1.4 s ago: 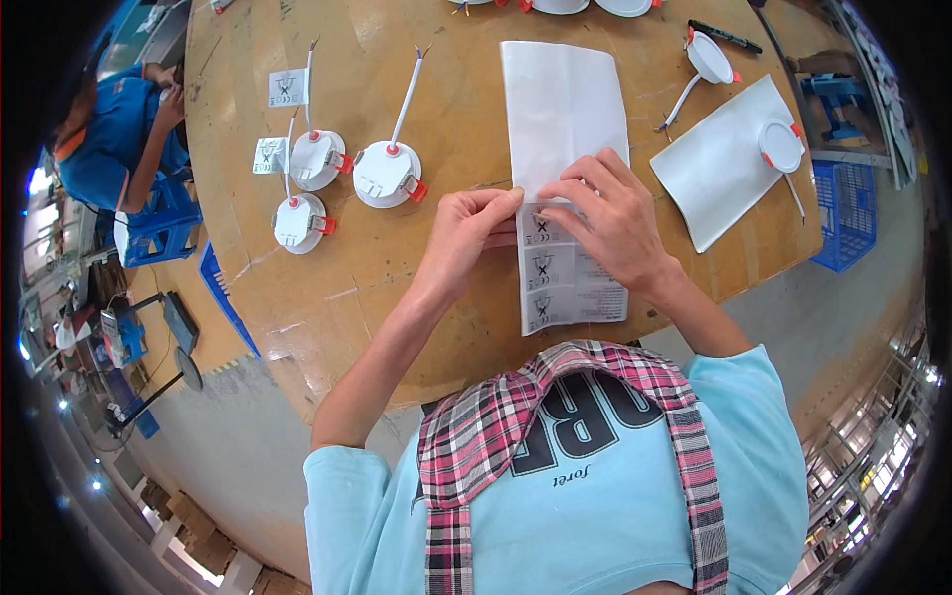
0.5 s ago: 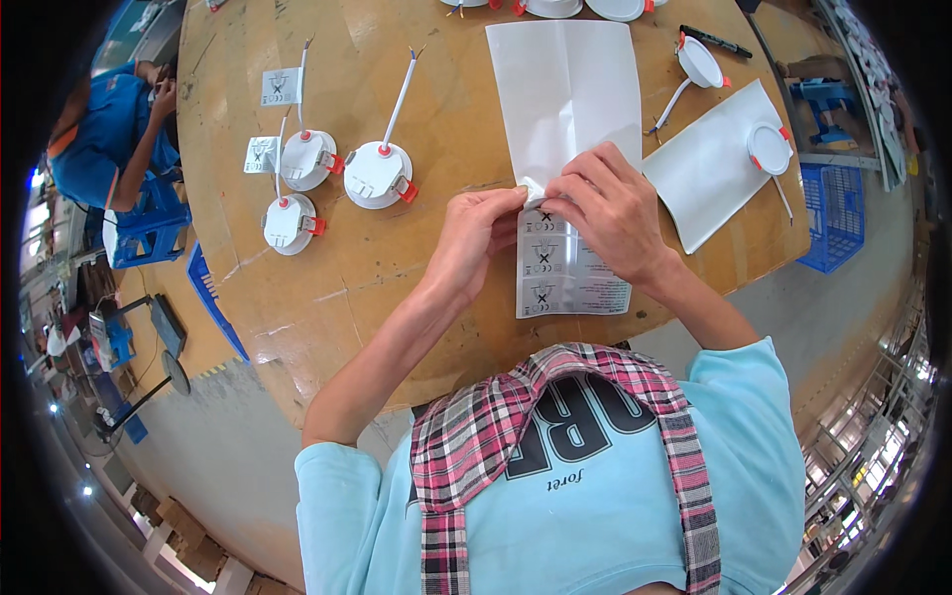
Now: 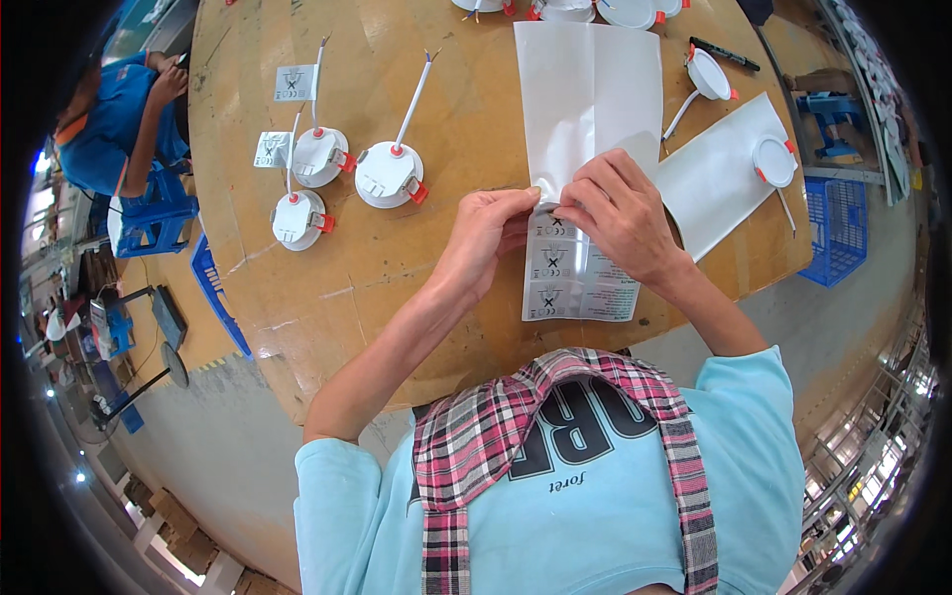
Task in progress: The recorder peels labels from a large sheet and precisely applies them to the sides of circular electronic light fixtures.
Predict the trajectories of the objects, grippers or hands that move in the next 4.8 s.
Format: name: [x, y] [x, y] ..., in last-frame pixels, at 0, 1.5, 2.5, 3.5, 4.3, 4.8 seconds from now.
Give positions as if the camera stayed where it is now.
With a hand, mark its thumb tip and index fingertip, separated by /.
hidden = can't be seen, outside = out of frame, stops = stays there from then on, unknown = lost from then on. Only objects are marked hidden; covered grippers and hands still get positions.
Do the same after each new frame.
white label backing sheet: [586, 167] [584, 202] stops
silver printed label: [573, 223] [572, 158] [471, 107] [450, 131] stops
round white downlight with cable: [388, 174] [400, 182] [424, 198] [437, 215] stops
left hand: [533, 192]/[549, 201] [433, 193]/[379, 151] [450, 213]/[384, 173] [421, 121]/[425, 125] [422, 118]/[428, 120] [423, 119]/[429, 118]
right hand: [567, 211]/[578, 202] [558, 119]/[553, 115] [510, 104]/[514, 105] [482, 121]/[482, 112] [483, 119]/[483, 100] [483, 118]/[486, 100]

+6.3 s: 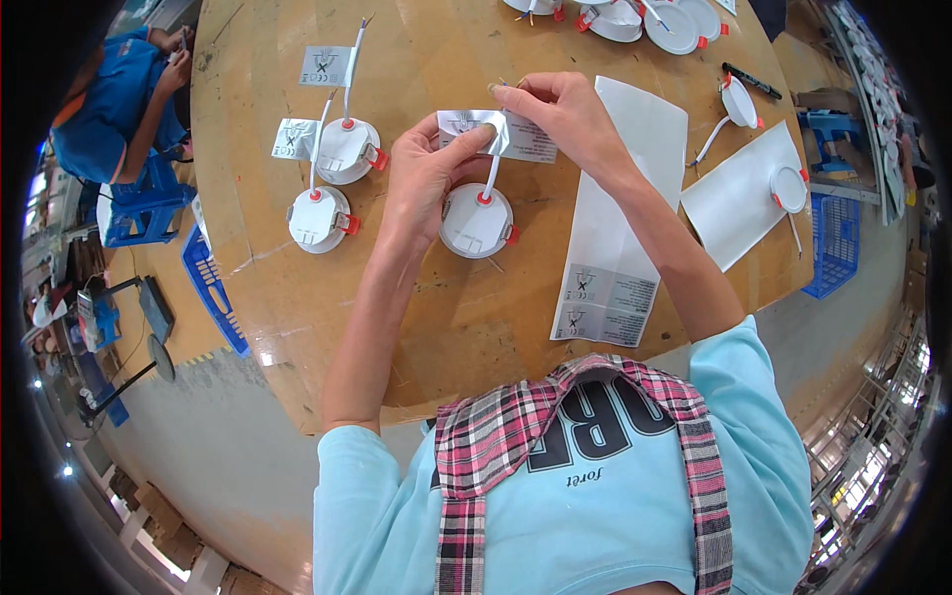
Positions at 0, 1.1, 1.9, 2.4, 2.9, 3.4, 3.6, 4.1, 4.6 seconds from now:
silver printed label: [498, 134] [495, 127] [494, 173] [491, 168] [503, 141] [518, 134] [520, 135] [512, 129] [515, 128]
round white downlight with cable: [476, 220] [488, 219] [501, 225] stops
left hand: [483, 127]/[480, 121] [514, 182]/[455, 120] [525, 146]/[544, 131] [514, 129]/[538, 128] [492, 131]/[504, 122] [496, 136]/[507, 126] [490, 132]/[503, 116] [488, 124]/[493, 103] [483, 129]/[499, 98]
right hand: [496, 95]/[510, 115] [505, 98]/[516, 118] [504, 155]/[512, 144] [509, 151]/[515, 137] [526, 136]/[536, 125] [542, 125]/[547, 117] stops

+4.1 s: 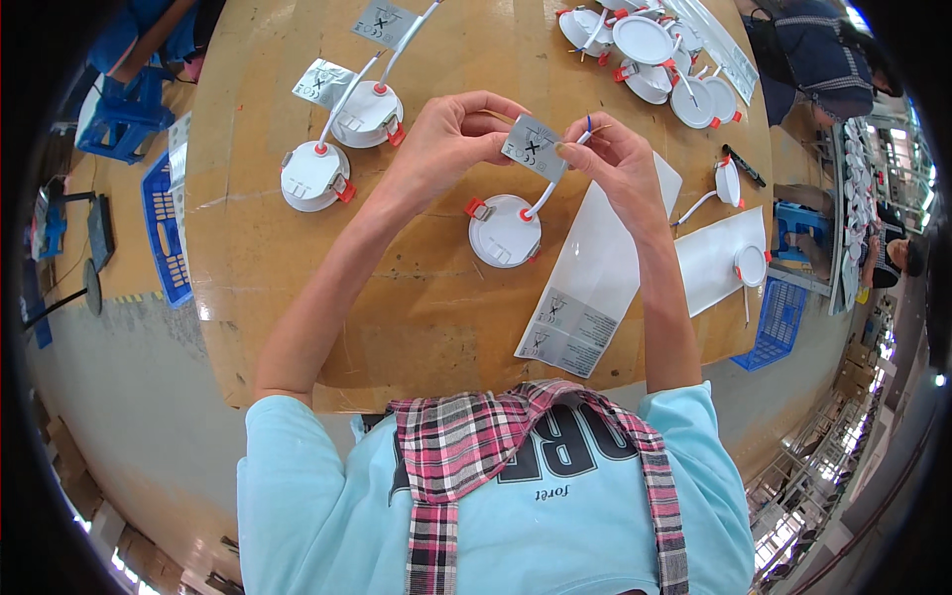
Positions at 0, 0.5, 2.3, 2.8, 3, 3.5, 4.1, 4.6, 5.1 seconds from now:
silver printed label: [535, 147] [540, 147] [528, 145] [525, 148] [522, 143] [515, 138] [521, 135] [515, 135] [505, 144]
left hand: [518, 135]/[524, 118] [513, 139]/[534, 116] [516, 124]/[523, 110] [510, 142]/[511, 132] [505, 131]/[509, 135] [504, 118]/[508, 129] [507, 211]/[489, 142] [498, 207]/[479, 132] [498, 155]/[474, 111]
right hand: [562, 147]/[566, 146] [561, 153]/[570, 150] [554, 146]/[564, 136] [552, 144]/[557, 129] [555, 134]/[547, 130] [546, 123]/[533, 139] [564, 121]/[542, 121] [550, 141]/[538, 156] [545, 137]/[534, 158]

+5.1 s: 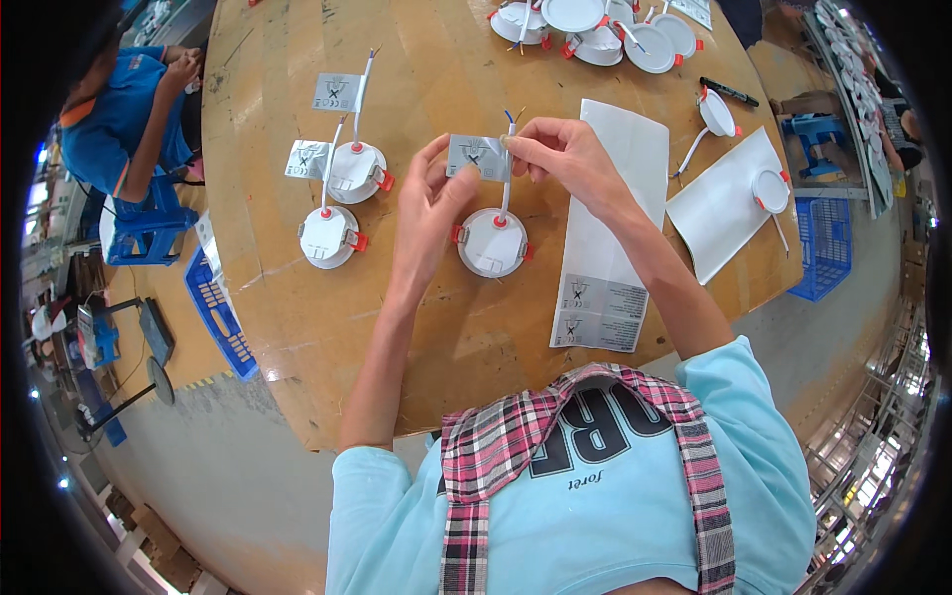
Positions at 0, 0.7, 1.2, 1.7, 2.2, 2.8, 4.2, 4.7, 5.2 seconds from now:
silver printed label: [478, 158] [481, 168] [480, 169] [479, 169] [478, 164] [506, 150] [381, 131] [347, 116] hidden
round white downlight with cable: [491, 242] [480, 253] [476, 248] [473, 247] [481, 243] [488, 254] [409, 215] [366, 192] [367, 200]
left hand: [472, 171]/[443, 137] [479, 148]/[476, 153] [474, 150]/[474, 157] [472, 148]/[472, 156] [453, 142]/[452, 139] [503, 212]/[517, 213] [418, 180]/[401, 158] [396, 194]/[387, 161] outside
right hand: [508, 139]/[510, 160] [508, 143]/[516, 168] [506, 147]/[507, 175] [505, 150]/[506, 174] [499, 155]/[501, 169] [531, 148]/[523, 114] [610, 151]/[603, 137] [609, 154]/[606, 144] [584, 154]/[582, 146]

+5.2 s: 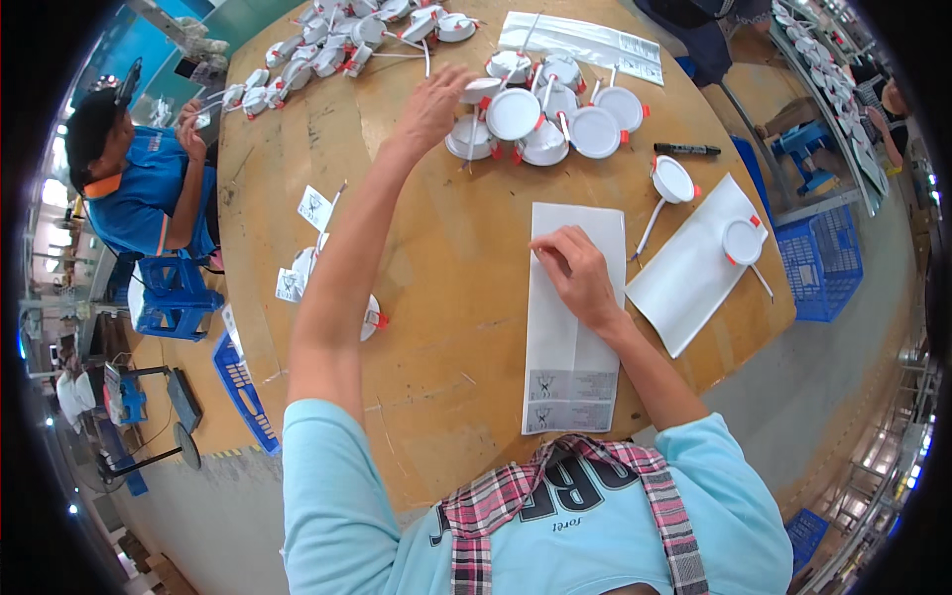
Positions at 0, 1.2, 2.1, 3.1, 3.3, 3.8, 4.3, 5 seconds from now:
white label backing sheet: [576, 318] [576, 318] [558, 312] [552, 290] [552, 289] [554, 285] [559, 281] [565, 297]
silver printed label: [573, 385] [573, 385] [573, 385] [558, 365] [557, 366] [555, 367] [556, 365] [613, 333]
round white downlight with cable: [479, 91] [456, 368] [450, 374] stops
left hand: [446, 93]/[470, 70] [475, 344]/[461, 312] [541, 369]/[539, 354] [520, 340]/[548, 352] [522, 338]/[549, 353] [523, 342]/[545, 347] [524, 340]/[548, 345] [527, 335]/[523, 361]
right hand: [545, 253]/[542, 247] [484, 236]/[471, 239] [562, 324]/[559, 321] [556, 351]/[566, 345] [555, 352]/[563, 347] [559, 355]/[565, 350] [563, 354]/[556, 341] [629, 309]/[628, 306]

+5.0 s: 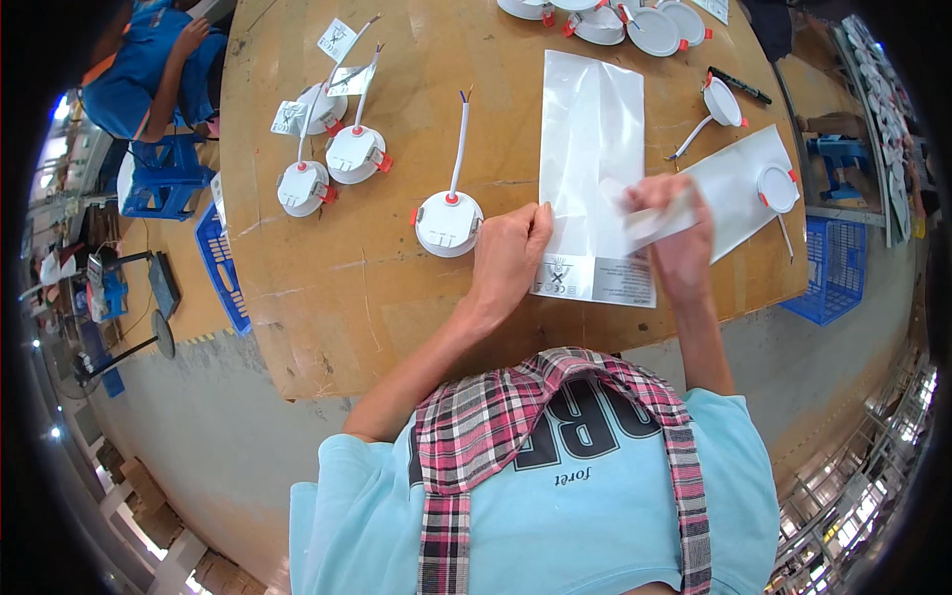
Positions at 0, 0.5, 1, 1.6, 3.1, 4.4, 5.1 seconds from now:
white label backing sheet: [592, 178] [605, 194] stops
silver printed label: [649, 217] [645, 198] [537, 179] [457, 176] [469, 148] [465, 151] [469, 144]
left hand: [544, 207]/[533, 238] [570, 212]/[548, 196] [516, 194]/[511, 180] [411, 176]/[416, 147] [457, 143]/[458, 148] [464, 145]/[465, 150] [482, 171]/[454, 127]
right hand: [666, 201]/[666, 198] [639, 148]/[638, 136] [584, 176]/[585, 170] [519, 170]/[520, 170] [507, 151]/[510, 140] [497, 144]/[512, 134] [492, 146]/[504, 148]

